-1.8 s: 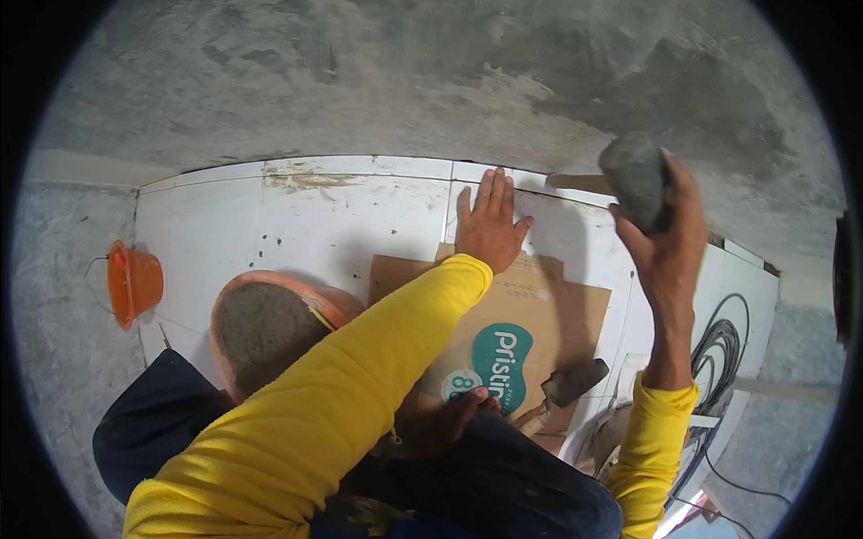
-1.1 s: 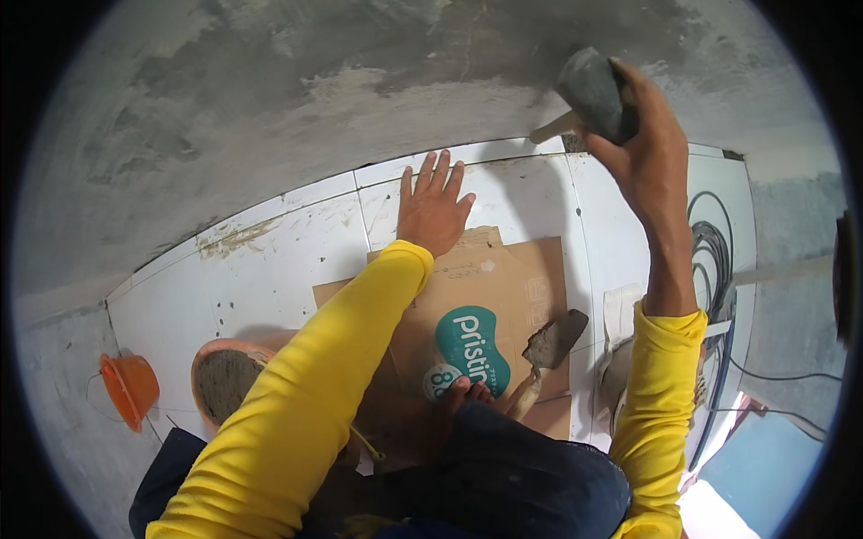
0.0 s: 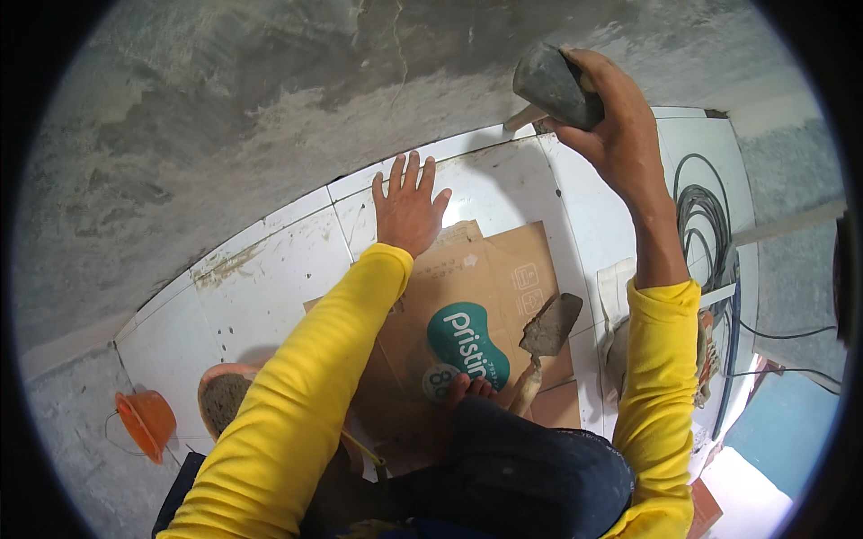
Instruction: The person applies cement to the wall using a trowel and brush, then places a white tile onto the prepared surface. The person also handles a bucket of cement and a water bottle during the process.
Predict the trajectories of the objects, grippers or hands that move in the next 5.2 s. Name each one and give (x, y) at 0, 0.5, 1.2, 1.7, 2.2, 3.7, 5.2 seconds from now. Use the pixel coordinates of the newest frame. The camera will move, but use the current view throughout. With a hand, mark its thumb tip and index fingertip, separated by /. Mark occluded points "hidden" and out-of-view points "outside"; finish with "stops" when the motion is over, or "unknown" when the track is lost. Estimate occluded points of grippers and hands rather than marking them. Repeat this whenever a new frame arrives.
rubber mallet with wooden handle: (550, 90) (506, 95) (462, 111) (458, 115) (537, 81) (555, 94) (531, 101)
left hand: (445, 193)/(428, 160) (449, 192)/(429, 161) (432, 195)/(400, 166) (429, 195)/(399, 167) (456, 186)/(441, 154) (464, 188)/(451, 154) (457, 190)/(439, 153)
right hand: (560, 120)/(567, 54) (525, 129)/(522, 55) (489, 142)/(477, 62) (489, 144)/(475, 64) (541, 114)/(550, 41) (552, 122)/(564, 53) (538, 129)/(553, 58)

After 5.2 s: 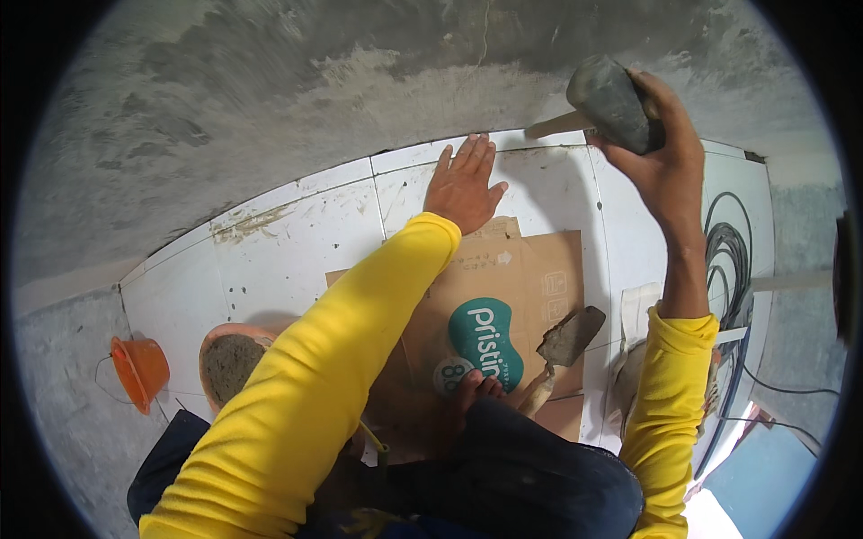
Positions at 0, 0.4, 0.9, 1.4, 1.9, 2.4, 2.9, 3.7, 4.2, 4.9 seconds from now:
rubber mallet with wooden handle: (601, 108) (612, 114) (618, 113) (621, 111) (618, 116) (635, 123) (612, 111) (652, 113) (643, 106) (672, 115)
left hand: (502, 183)/(489, 142) (501, 180)/(482, 142) (510, 181)/(486, 140) (506, 183)/(480, 143) (486, 181)/(459, 147) (450, 190)/(407, 166) (499, 186)/(484, 149) (499, 186)/(479, 143) (498, 183)/(478, 140) (495, 180)/(476, 138)
right hand: (603, 137)/(631, 72) (621, 139)/(648, 77) (638, 145)/(668, 88) (636, 139)/(677, 91) (629, 136)/(673, 92) (630, 139)/(678, 100) (609, 142)/(644, 82) (624, 141)/(655, 85) (609, 139)/(633, 75) (622, 134)/(651, 76)

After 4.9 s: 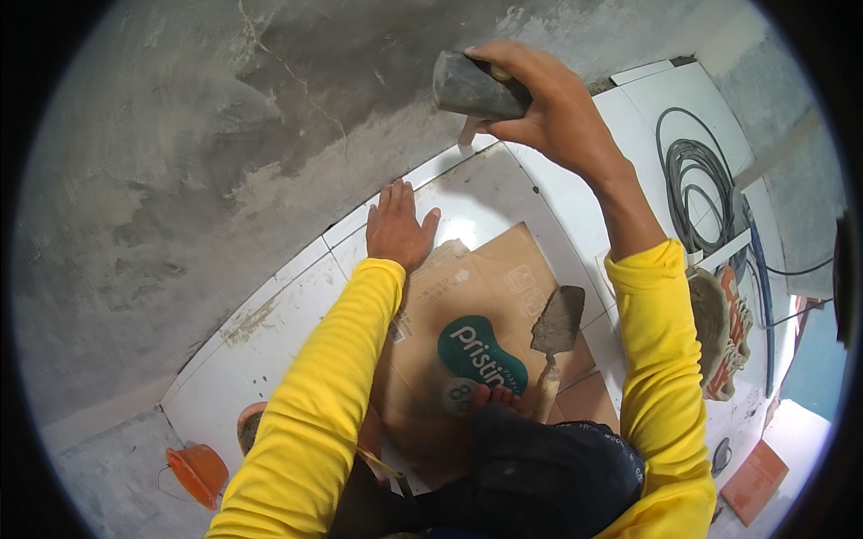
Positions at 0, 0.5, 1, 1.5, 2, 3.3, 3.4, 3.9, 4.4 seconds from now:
rubber mallet with wooden handle: (477, 92) (535, 95) (537, 105) (484, 107) (510, 282) (431, 352) stops
left hand: (432, 213)/(404, 183) (425, 214)/(401, 185) (441, 210)/(412, 182) (440, 209)/(414, 182) (441, 225)/(423, 198) (178, 474)/(171, 455) (215, 487)/(210, 472) (167, 482)/(173, 474) (160, 502)/(161, 486)
right hand: (491, 124)/(476, 60) (523, 120)/(528, 53) (520, 136)/(531, 68) (493, 142)/(486, 73) (537, 266)/(556, 223) (419, 275)/(413, 260) (328, 323)/(331, 309) (179, 450)/(168, 435) (180, 450)/(177, 436)

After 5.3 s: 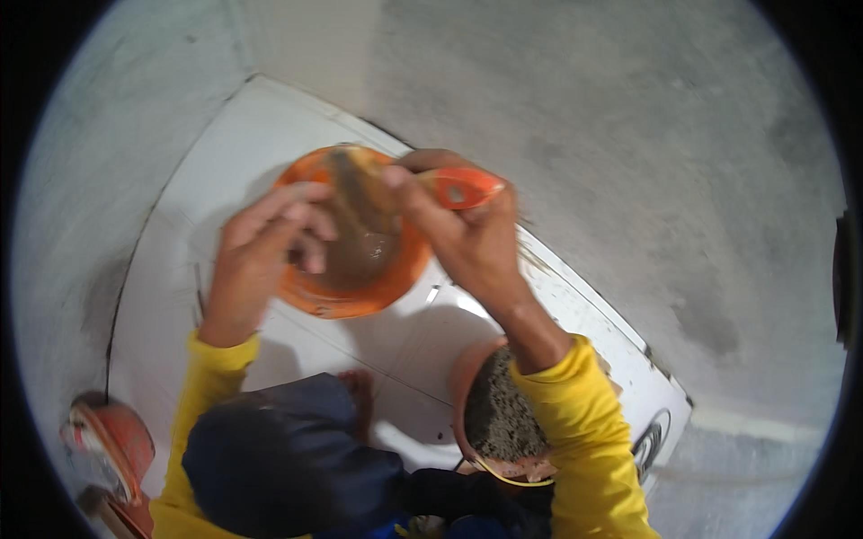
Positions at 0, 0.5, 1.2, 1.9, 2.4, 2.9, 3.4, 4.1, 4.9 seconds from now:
paintbrush with orange-tipped handle: (402, 190) (367, 243) (505, 208) (558, 246) (620, 303) (641, 328) (649, 339) (670, 354) (383, 235)
left hand: (293, 202)/(320, 192) (224, 201)/(228, 190) (167, 209)/(171, 193) (155, 233)/(153, 209) (211, 367)/(192, 318) (368, 407)/(340, 366) (391, 399)/(362, 361) (367, 381)/(345, 340) outside
right hand: (383, 180)/(387, 188) (375, 248)/(374, 238) (512, 219)/(514, 205) (561, 256)/(562, 244) (621, 314)/(622, 303) (643, 339)/(644, 329) (652, 350)/(653, 341) (671, 360)/(674, 356) (381, 226)/(385, 222)

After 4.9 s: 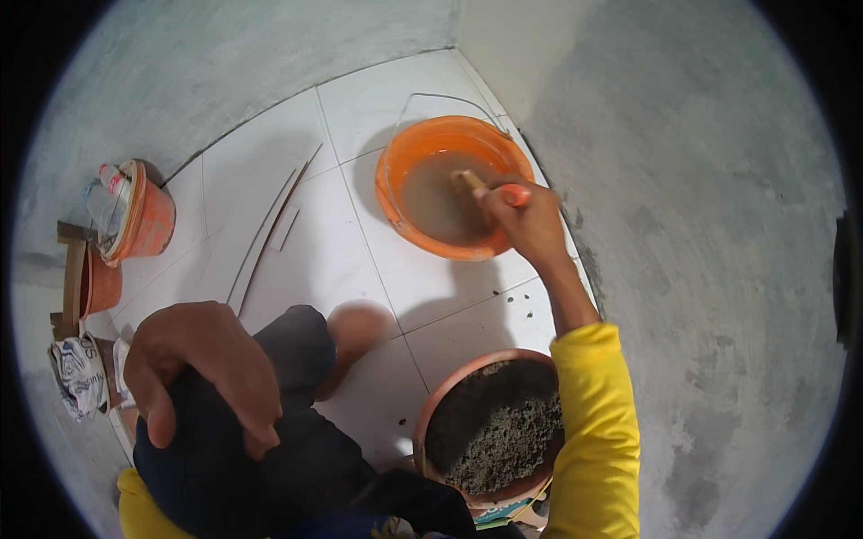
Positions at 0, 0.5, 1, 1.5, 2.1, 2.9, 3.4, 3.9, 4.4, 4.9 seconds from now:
paintbrush with orange-tipped handle: (487, 190) (491, 180) (588, 251) (595, 265) (613, 375) (624, 471) (624, 494) (664, 445) (468, 183) (502, 156)
left hand: (156, 448)/(269, 428) (147, 439)/(243, 423) (148, 444)/(239, 430) (155, 447)/(254, 435) (204, 459)/(293, 441) (200, 403)/(321, 416) (186, 374)/(307, 401) (253, 447)/(338, 435) (140, 434)/(241, 432) (132, 424)/(228, 425)
right hand: (488, 188)/(492, 191) (492, 201)/(494, 194) (589, 254)/(593, 252) (598, 272)/(601, 268) (618, 389)/(621, 380) (623, 485)/(629, 477) (622, 506)/(629, 499) (667, 454)/(671, 450) (467, 191)/(476, 189) (494, 173)/(496, 169)

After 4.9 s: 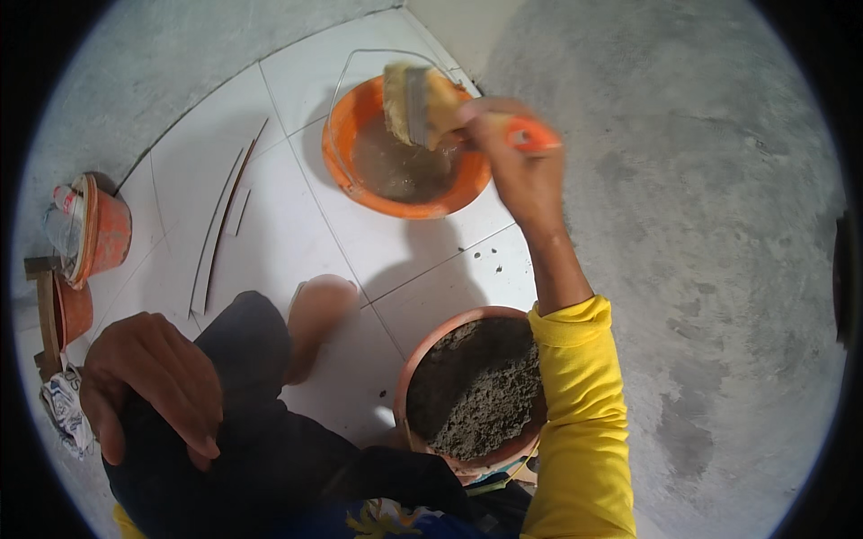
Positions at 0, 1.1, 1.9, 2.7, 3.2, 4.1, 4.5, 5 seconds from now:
paintbrush with orange-tipped handle: (456, 116) (563, 312) (536, 267) (591, 374) (622, 451) (566, 308) (599, 388) (611, 444)
left hand: (122, 471)/(208, 450) (170, 484)/(257, 458) (166, 471)/(265, 452) (178, 421)/(294, 410) (180, 385)/(265, 398) (153, 406)/(254, 405) (172, 392)/(289, 396) (210, 391)/(325, 390)
right hand: (448, 134)/(450, 130) (581, 317)/(576, 316) (557, 269)/(548, 267) (603, 384)/(599, 379) (625, 457)/(626, 454) (541, 320)/(553, 317) (585, 400)/(589, 398) (600, 456)/(606, 453)

